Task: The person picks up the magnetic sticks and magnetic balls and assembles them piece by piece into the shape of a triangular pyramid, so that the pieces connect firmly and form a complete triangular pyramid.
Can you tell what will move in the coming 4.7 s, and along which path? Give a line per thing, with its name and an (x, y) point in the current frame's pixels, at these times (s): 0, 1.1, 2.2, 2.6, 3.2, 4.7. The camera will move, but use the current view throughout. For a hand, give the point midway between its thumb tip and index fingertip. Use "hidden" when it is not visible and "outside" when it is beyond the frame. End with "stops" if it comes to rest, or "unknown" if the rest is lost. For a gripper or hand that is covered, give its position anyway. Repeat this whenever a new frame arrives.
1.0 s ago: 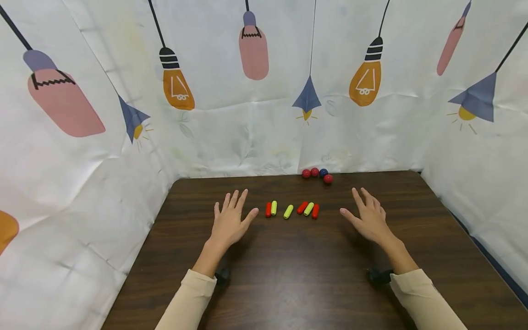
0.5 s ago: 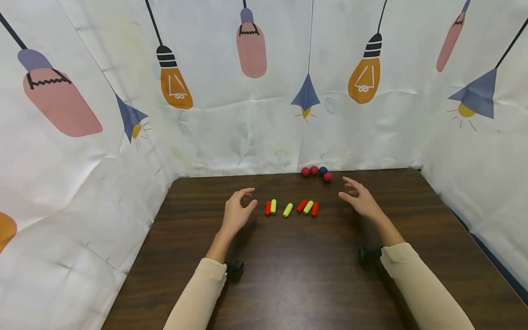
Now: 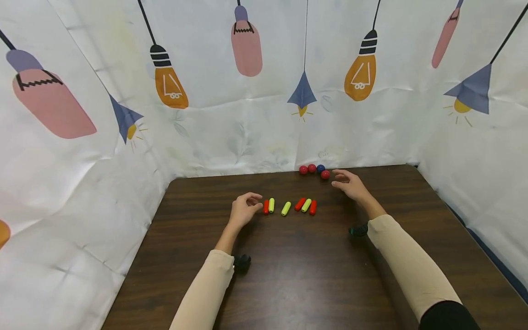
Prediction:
red magnetic stick: (266, 206) (266, 205) (262, 207) (257, 208) (258, 210) (278, 204)
red magnetic ball: (325, 175) (322, 175) (330, 185) (332, 190) (333, 191) (311, 197)
left hand: (253, 202) (259, 207) (253, 210) (247, 210) (248, 212) (268, 208)
right hand: (327, 177) (315, 175) (321, 185) (324, 189) (326, 191) (303, 199)

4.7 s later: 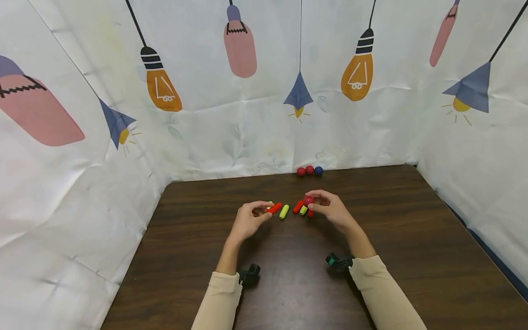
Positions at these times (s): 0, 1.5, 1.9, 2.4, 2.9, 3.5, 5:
red magnetic stick: (275, 208) (285, 212) (287, 211) (303, 204) (316, 200) (320, 200) (323, 200)
red magnetic ball: (309, 201) (297, 208) (299, 209) (317, 202) (330, 200) (334, 201) (336, 201)
left hand: (265, 212) (273, 215) (271, 212) (269, 210) (277, 196) (286, 182) (296, 179)
right hand: (301, 202) (290, 209) (291, 209) (309, 204) (323, 201) (326, 201) (329, 201)

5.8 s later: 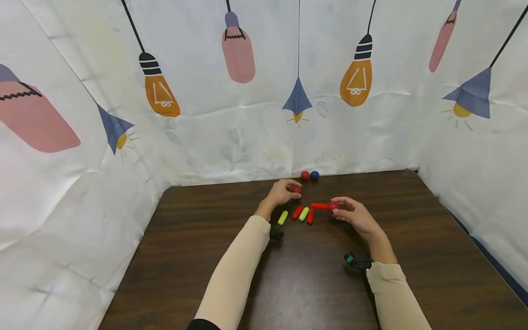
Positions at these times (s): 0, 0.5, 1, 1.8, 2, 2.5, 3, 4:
red magnetic stick: (320, 206) (319, 206) (311, 208) (300, 212) (299, 213) (297, 215) (290, 219) (271, 234)
red magnetic ball: (333, 207) (332, 207) (325, 207) (314, 211) (313, 211) (311, 213) (304, 216) (285, 233)
red magnetic ball: (297, 191) (289, 197) (286, 208) (284, 214) (283, 215) (281, 217) (275, 222) (256, 234)
left hand: (293, 192) (285, 198) (283, 211) (281, 217) (280, 217) (279, 220) (272, 225) (252, 239)
right hand: (326, 207) (325, 208) (318, 208) (306, 212) (305, 212) (303, 214) (296, 219) (298, 216)

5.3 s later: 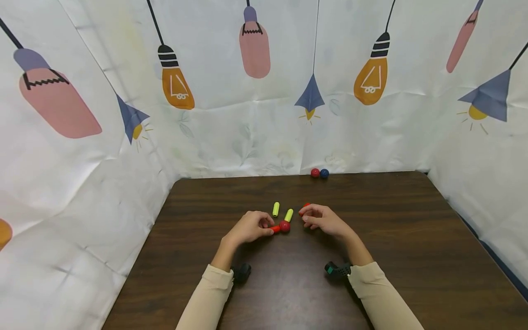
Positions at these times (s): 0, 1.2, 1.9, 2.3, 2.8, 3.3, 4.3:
red magnetic ball: hidden (256, 240) (257, 239) (262, 245) (267, 250) (271, 251) (279, 252)
left hand: (265, 232) (262, 233) (263, 229) (272, 227) (274, 227) (274, 225) (270, 225)
right hand: (295, 218) (276, 220) (279, 225) (280, 227) (281, 227) (287, 228) (286, 229)

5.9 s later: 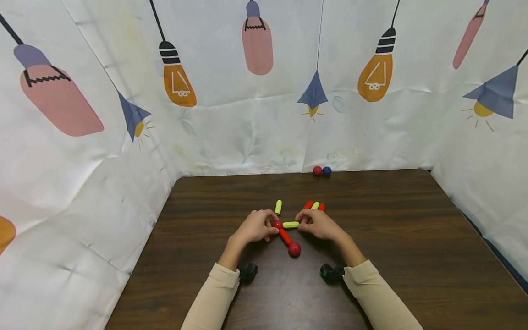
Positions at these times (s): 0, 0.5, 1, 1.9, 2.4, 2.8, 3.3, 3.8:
blue magnetic ball: (327, 171) (327, 171) (327, 171) (326, 170) (326, 171) (333, 177) (330, 187) (308, 215)
right hand: (290, 227) (313, 205) (330, 190) (320, 170) (319, 171) (324, 177) (320, 189) (299, 218)

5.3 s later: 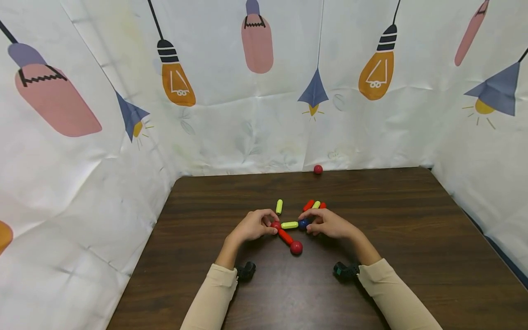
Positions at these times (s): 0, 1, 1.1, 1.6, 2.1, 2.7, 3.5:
red magnetic stick: (323, 206) (321, 210) (321, 210) (328, 211) (335, 215) (334, 219) (329, 219)
right hand: (296, 225) (314, 207) (313, 206) (320, 209) (327, 213) (326, 218) (322, 217)

